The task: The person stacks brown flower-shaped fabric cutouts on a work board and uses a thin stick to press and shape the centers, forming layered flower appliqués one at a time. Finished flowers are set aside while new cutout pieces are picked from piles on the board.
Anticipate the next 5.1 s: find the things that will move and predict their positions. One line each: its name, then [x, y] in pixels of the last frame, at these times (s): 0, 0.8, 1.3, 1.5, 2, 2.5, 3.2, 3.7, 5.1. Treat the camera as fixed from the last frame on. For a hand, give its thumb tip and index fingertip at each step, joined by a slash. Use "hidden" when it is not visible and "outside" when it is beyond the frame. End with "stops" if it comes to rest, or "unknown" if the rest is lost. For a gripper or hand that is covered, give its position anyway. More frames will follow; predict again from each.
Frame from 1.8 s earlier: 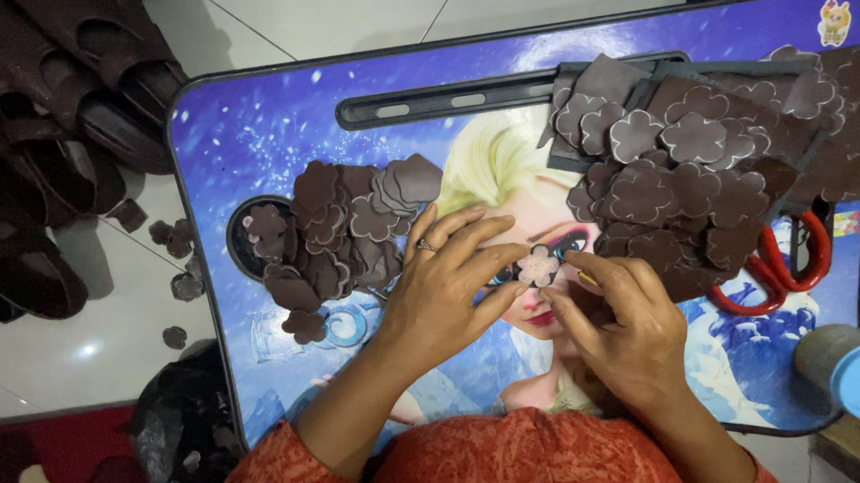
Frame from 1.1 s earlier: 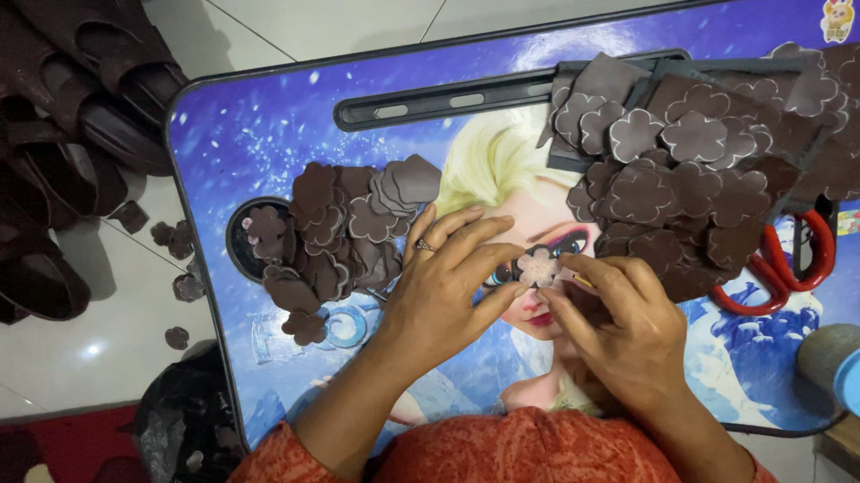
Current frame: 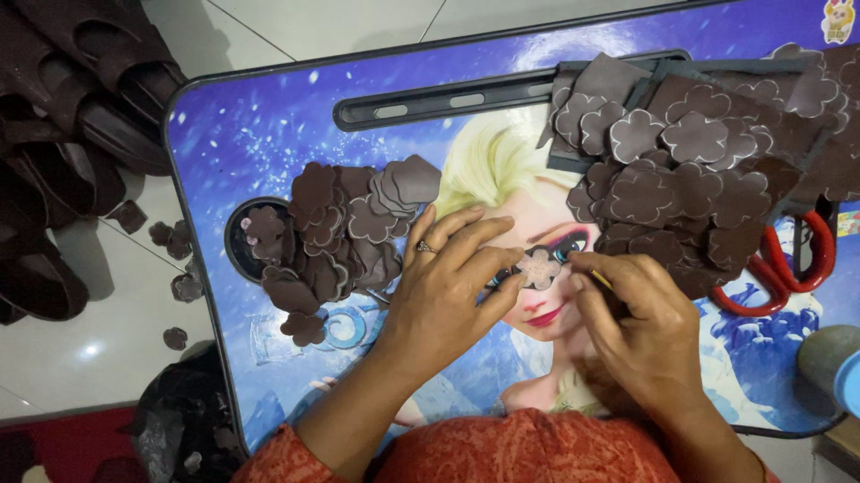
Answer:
pale flower-shaped template: [540, 268] [538, 268] [539, 268] [538, 268] [536, 262] [541, 258] [548, 255] stops
thin yellow stick: [599, 279] [584, 281] [577, 280] [574, 284] [572, 281] [690, 299] [588, 299] [591, 302] [585, 288]
left hand: [516, 282]/[512, 261] [520, 283]/[514, 262] [521, 284]/[515, 260] [520, 283]/[515, 258] [513, 299]/[538, 261] [512, 322]/[539, 267] [526, 325]/[534, 274] [529, 322]/[538, 273] [536, 323]/[539, 265]
right hand: [579, 282]/[581, 253] [567, 282]/[571, 255] [547, 293]/[566, 257] [549, 292]/[566, 255] [551, 289]/[563, 257] [661, 282]/[630, 280] [558, 286]/[556, 274] [558, 288]/[556, 280] [558, 272]/[557, 266]

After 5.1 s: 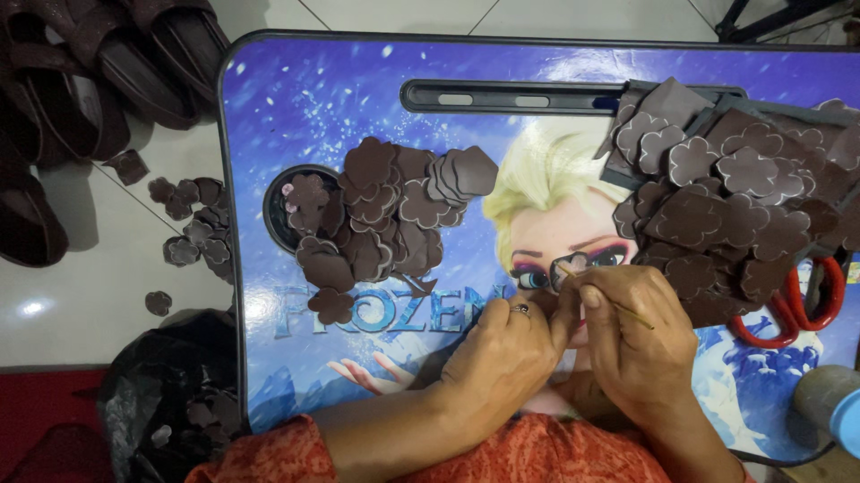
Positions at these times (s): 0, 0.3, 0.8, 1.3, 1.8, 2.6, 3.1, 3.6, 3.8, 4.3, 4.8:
thin yellow stick: [614, 303] [614, 301] [623, 292] [627, 287] [634, 286] [642, 299] [639, 313] [646, 307] [644, 306] [643, 305] [634, 316]
left hand: [550, 333]/[562, 277] [546, 331]/[561, 279] [540, 340]/[552, 287] [540, 333]/[557, 280] [543, 332]/[559, 280] [536, 327]/[573, 271] [536, 317]/[573, 269] [535, 316]/[576, 268] [536, 317]/[576, 268] [535, 318]/[576, 270] [549, 299]/[570, 272]
right hand: [588, 285]/[589, 279] [586, 284]/[588, 281] [601, 276]/[600, 272] [608, 272]/[610, 268] [616, 269]/[612, 271] [623, 281]/[624, 282] [617, 293]/[618, 306] [627, 287]/[629, 289] [626, 286]/[628, 287] [626, 287]/[626, 290] [611, 296]/[612, 302]

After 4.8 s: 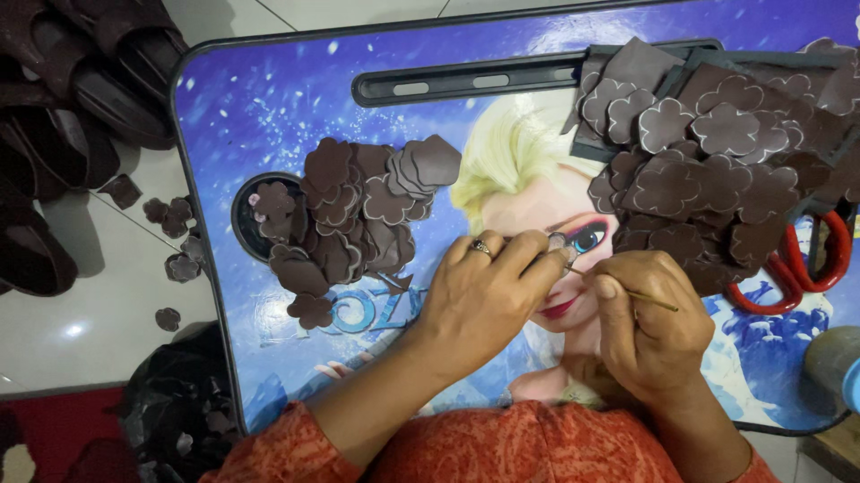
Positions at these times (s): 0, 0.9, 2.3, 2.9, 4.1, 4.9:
pale flower-shaped template: [556, 247] [557, 248] [557, 256] [557, 255] [553, 255] [525, 214]
thin yellow stick: [628, 291] [630, 294] [602, 310] [613, 304] [685, 302] [580, 254]
left hand: [539, 281]/[558, 251] [544, 283]/[560, 254] [534, 278]/[558, 250] [533, 277]/[559, 252] [553, 288]/[550, 231] [524, 248]/[512, 187]
right hand: [602, 273]/[603, 279] [605, 275]/[607, 293] [576, 291]/[579, 285] [590, 282]/[589, 281] [685, 291]/[659, 284] [540, 278]/[572, 233]

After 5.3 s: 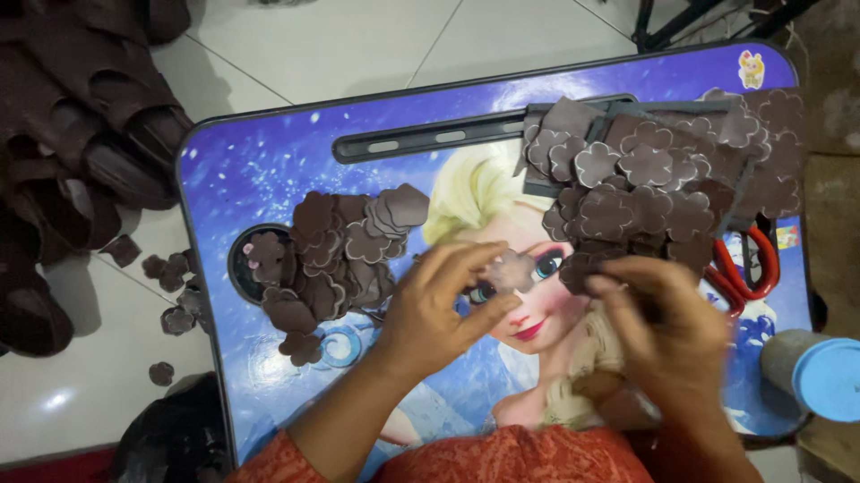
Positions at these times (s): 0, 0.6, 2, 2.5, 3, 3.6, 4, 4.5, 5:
pale flower-shaped template: [509, 272] [539, 295] [545, 290] [569, 260] [538, 296] [524, 299] stops
thin yellow stick: [568, 282] [598, 284] [595, 282] [624, 273] [599, 290] [576, 297] [569, 299] [580, 301] [575, 303]
brown fabric cutout: [408, 205] [408, 205] [446, 247] [516, 298] [520, 295] [518, 300] stops
left hand: [515, 304]/[502, 246] [526, 309]/[511, 248] [467, 255]/[443, 200] [541, 326]/[520, 237] [514, 324]/[511, 283] [506, 325]/[508, 280] [511, 320]/[507, 285] [512, 323]/[508, 292] [507, 329]/[509, 290]
right hand: [599, 286]/[614, 266] [560, 284]/[562, 266] [563, 279]/[564, 264] [587, 266]/[593, 241] [562, 292]/[559, 280] [545, 293]/[552, 279] [543, 296]/[549, 282] [549, 326]/[559, 284] [546, 324]/[555, 290]

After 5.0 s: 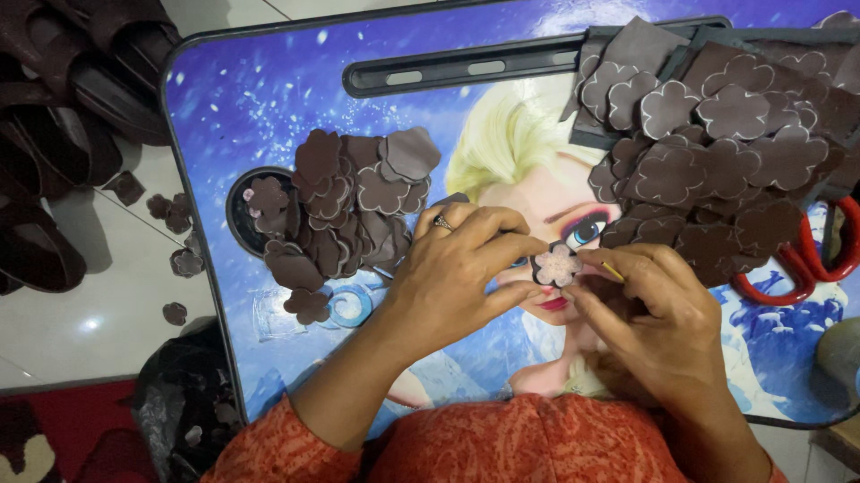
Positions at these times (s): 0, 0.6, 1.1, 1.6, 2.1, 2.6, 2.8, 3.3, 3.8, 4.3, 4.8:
thin yellow stick: [613, 271] [609, 271] [600, 275] [604, 272] [606, 274] [606, 272] [610, 268] [642, 298] [610, 298] [627, 297] [611, 280]
brown fabric cutout: [552, 268] [553, 266] [552, 266] [551, 259] [550, 260] [550, 260] [552, 261] [558, 260] [562, 256] stops
left hand: [533, 295]/[539, 252] [537, 292]/[538, 252] [532, 286]/[538, 251] [511, 302]/[546, 259] [515, 307]/[549, 257] [515, 308]/[548, 259] [521, 312]/[551, 260] [527, 320]/[558, 263] [535, 315]/[548, 268] [539, 315]/[558, 264] [541, 312]/[556, 263]
right hand: [576, 291]/[591, 255] [577, 291]/[590, 254] [573, 291]/[583, 254] [574, 291]/[584, 255] [576, 290]/[583, 253] [578, 292]/[585, 253] [590, 290]/[599, 255] [621, 292]/[615, 283] [581, 285]/[581, 276] [595, 277]/[593, 276] [587, 265]/[586, 262]

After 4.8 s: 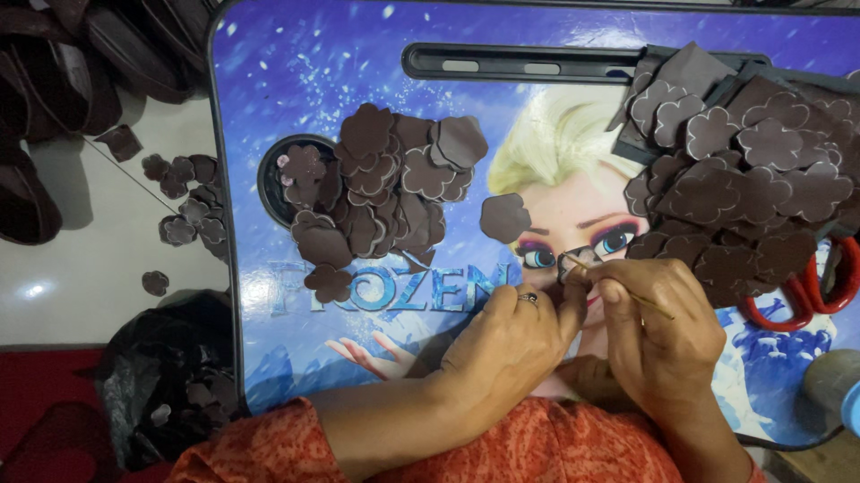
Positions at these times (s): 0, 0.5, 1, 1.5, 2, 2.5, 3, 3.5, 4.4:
thin yellow stick: [629, 293] [641, 296] [643, 297] [639, 297] [650, 295] [655, 299] [664, 308] [654, 311] [645, 318]
left hand: [549, 320]/[569, 273] [547, 322]/[576, 268] [547, 323]/[572, 269] [544, 331]/[555, 288] [546, 327]/[576, 269] [547, 321]/[573, 272] [545, 319]/[582, 265] [547, 315]/[581, 265] [561, 294]/[585, 266]
right hand: [605, 277]/[606, 273] [624, 279]/[624, 278] [623, 276]/[623, 278] [620, 278]/[620, 279] [633, 274]/[633, 277] [633, 276]/[633, 279] [647, 285]/[645, 289] [638, 289]/[639, 296] [625, 298]/[628, 305]

